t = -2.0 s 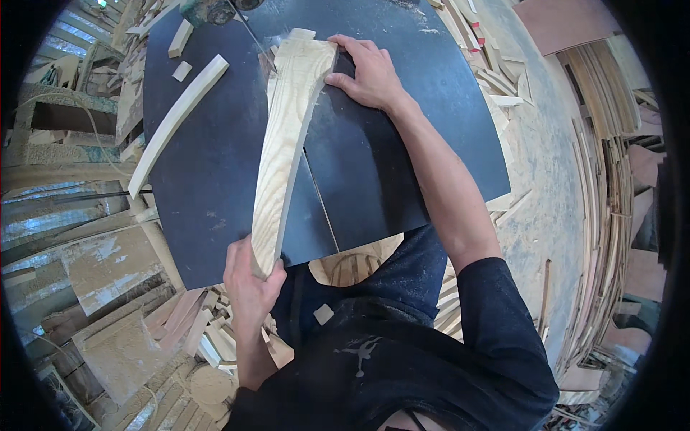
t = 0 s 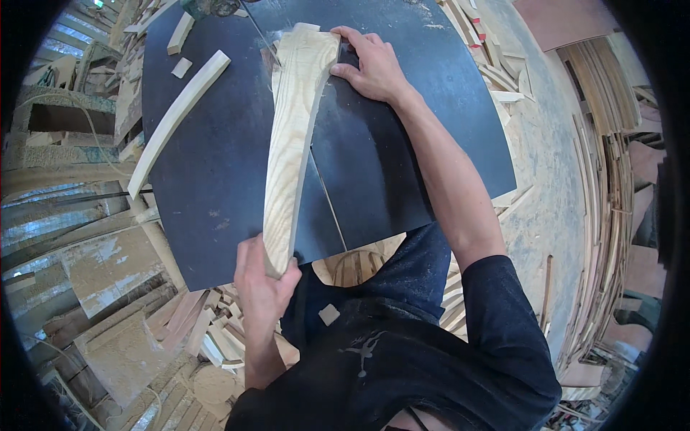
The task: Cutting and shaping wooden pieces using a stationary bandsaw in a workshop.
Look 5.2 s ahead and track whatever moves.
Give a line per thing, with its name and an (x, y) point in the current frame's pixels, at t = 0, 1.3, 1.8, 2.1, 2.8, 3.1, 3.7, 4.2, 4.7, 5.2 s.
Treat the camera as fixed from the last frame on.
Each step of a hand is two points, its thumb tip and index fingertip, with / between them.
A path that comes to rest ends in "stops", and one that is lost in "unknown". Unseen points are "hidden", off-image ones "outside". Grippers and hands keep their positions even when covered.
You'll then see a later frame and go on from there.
tapered wooden leg with a shaped head: (291, 138) (290, 133) (293, 132) (294, 130) (295, 131) (296, 131) (298, 134) (296, 161) (304, 256) (367, 285)
left hand: (293, 264)/(271, 234) (290, 258)/(270, 229) (297, 260)/(275, 231) (300, 258)/(278, 228) (306, 258)/(282, 231) (307, 257)/(283, 230) (307, 257)/(284, 229) (275, 283)/(257, 256) (277, 348)/(259, 335) (288, 343)/(275, 341)
right hand: (333, 69)/(334, 34) (333, 66)/(334, 30) (333, 63)/(333, 30) (333, 62)/(333, 28) (333, 62)/(332, 28) (331, 59)/(330, 27) (334, 60)/(332, 27) (356, 97)/(360, 60) (382, 204)/(385, 178) (411, 281)/(417, 245)

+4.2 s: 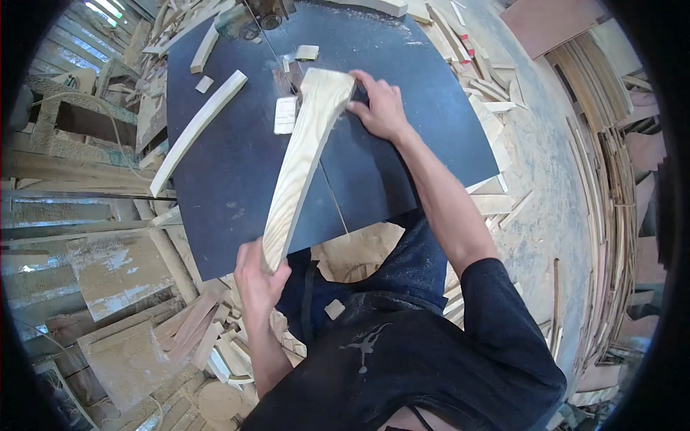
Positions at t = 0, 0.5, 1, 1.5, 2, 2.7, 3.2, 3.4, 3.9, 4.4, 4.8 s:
tapered wooden leg with a shaped head: (302, 156) (309, 237) (366, 261) (434, 259) (499, 308) hidden hidden hidden hidden hidden hidden
long curved wooden strip: (193, 128) (193, 128) (193, 128) (193, 128) (193, 128) (193, 128) (193, 128) (200, 118) (187, 133) (247, 220) (214, 116)
thick tapered wooden blank with a dark stain: (367, 4) (367, 4) (367, 4) (367, 4) (367, 4) (367, 4) (367, 4) (367, 4) (367, 4) outside (419, 70)
curved wooden offcut chunk: (285, 115) (285, 115) (285, 115) (285, 115) (285, 115) (285, 115) (285, 115) (285, 115) (285, 115) (285, 115) (249, 90)
left hand: (283, 264)/(267, 239) (283, 336)/(266, 320) (294, 331)/(281, 324) (329, 328)/(320, 306) (419, 298)/(416, 306) (370, 286)/(373, 284) (220, 228)/(215, 223) (180, 154)/(162, 141) (179, 187)/(172, 179) (212, 268)/(210, 256) (177, 146)/(176, 145)
right hand: (350, 106)/(352, 75) (375, 189)/(376, 166) (402, 246)/(408, 223) (504, 257)/(477, 230) (509, 304)/(497, 298) (475, 349)/(472, 349) (448, 295)/(445, 297) (465, 294)/(464, 297) (424, 27)/(439, 6) (396, 29)/(411, 19) (475, 178)/(492, 171)

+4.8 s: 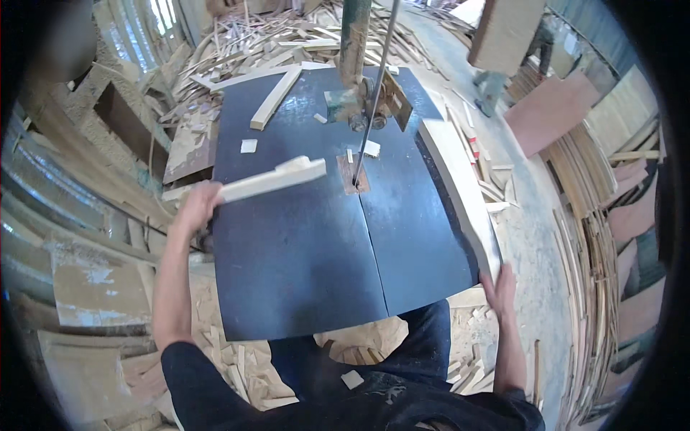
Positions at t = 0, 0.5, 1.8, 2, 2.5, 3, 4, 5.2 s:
long curved wooden strip: (264, 182) (258, 110) (225, 207) stops
thick tapered wooden blank with a dark stain: (461, 189) (467, 264) (449, 268) (431, 298) (411, 308) (423, 258) (415, 191) (412, 184)
short straight wooden stick: (276, 97) (245, 78) hidden hidden hidden hidden hidden hidden
small flat square wood chip: (249, 145) (236, 86) hidden hidden hidden hidden hidden hidden
left hand: (219, 198)/(218, 197) (232, 134)/(230, 132) (202, 232)/(194, 222) (253, 271)/(245, 256) (327, 302)/(310, 282) (441, 269)/(439, 229) (448, 200)/(432, 171) (447, 195)/(430, 166)
right hand: (483, 276)/(496, 269) (467, 372)/(485, 360) (436, 358)/(456, 338) (433, 384)/(450, 360) (464, 359)/(476, 339) (498, 246)/(513, 225) (492, 156)/(487, 156) (490, 150)/(485, 150)

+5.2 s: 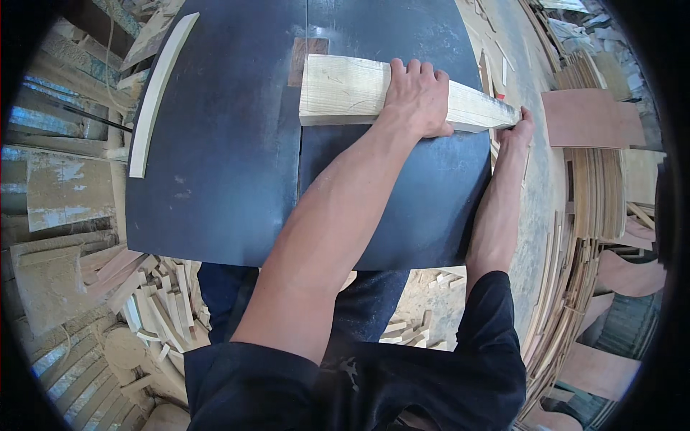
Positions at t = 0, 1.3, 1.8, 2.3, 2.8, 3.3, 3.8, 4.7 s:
thick tapered wooden blank with a dark stain: (401, 97) (402, 93) (400, 86) (401, 79) (398, 75) (398, 72) (398, 66) (426, 89)
left hand: (446, 128)/(434, 82) (442, 132)/(435, 85) (443, 121)/(435, 76) (443, 113)/(433, 70) (441, 110)/(431, 67) (442, 107)/(432, 66) (441, 103)/(432, 61) (440, 128)/(452, 79)
right hand: (521, 106)/(515, 104) (526, 119)/(518, 113) (524, 107)/(517, 103) (521, 97)/(513, 94) (520, 97)/(513, 94) (520, 95)/(514, 92) (520, 92)/(513, 89) (524, 147)/(514, 147)

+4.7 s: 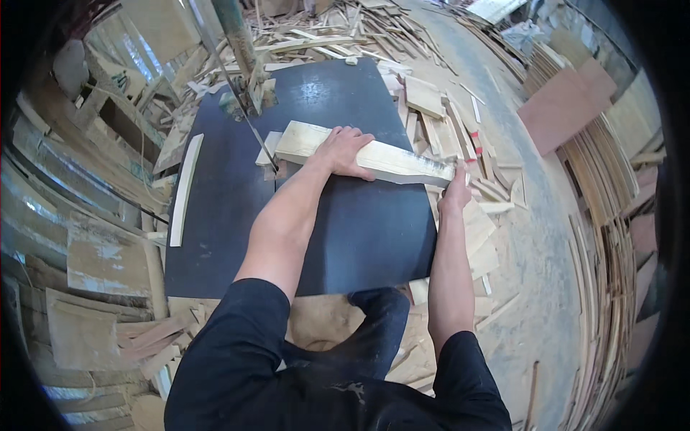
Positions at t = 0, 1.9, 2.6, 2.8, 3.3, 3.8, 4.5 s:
thick tapered wooden blank with a dark stain: (361, 156) (344, 274) (373, 173) (370, 169) (369, 164) (370, 158) (369, 151)
left hand: (373, 180)/(374, 141) (316, 299)/(307, 249) (375, 188)/(352, 156) (374, 183)/(350, 152) (374, 178)/(349, 147) (374, 172)/(348, 143) (374, 165)/(345, 139)
right hand: (464, 166)/(460, 171) (439, 288)/(450, 275) (449, 151)/(458, 160) (445, 145)/(454, 154) (442, 139)/(451, 147) (441, 132)/(449, 141) (435, 122)/(444, 128)

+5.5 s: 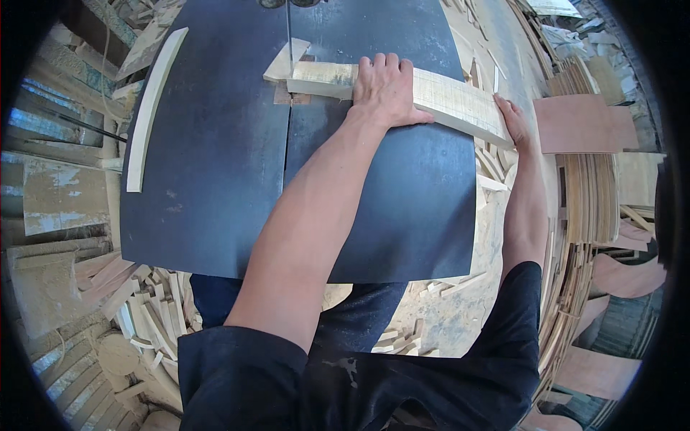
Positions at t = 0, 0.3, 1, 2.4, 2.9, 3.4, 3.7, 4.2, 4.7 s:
long curved wooden strip: (148, 108) (148, 108) (148, 108) (148, 108) (160, 70) (179, 29) stops
thick tapered wooden blank with a dark stain: (414, 94) (428, 105) (325, 272) (284, 262) (254, 246) (225, 172) (223, 136) (237, 107) (237, 106)
left hand: (428, 117)/(402, 71) (425, 132)/(409, 81) (256, 276)/(230, 238) (231, 258)/(224, 202) (143, 118)/(140, 110) (177, 203)/(157, 146) (178, 159)/(168, 111) (182, 138)/(172, 94) (185, 135)/(177, 90)
right hand: (498, 97)/(497, 103) (500, 122)/(505, 128) (400, 349)/(397, 339) (379, 311)/(406, 294) (336, 303)/(396, 278) (300, 218)/(354, 174) (298, 180)/(348, 136) (306, 148)/(350, 111) (320, 151)/(352, 116)

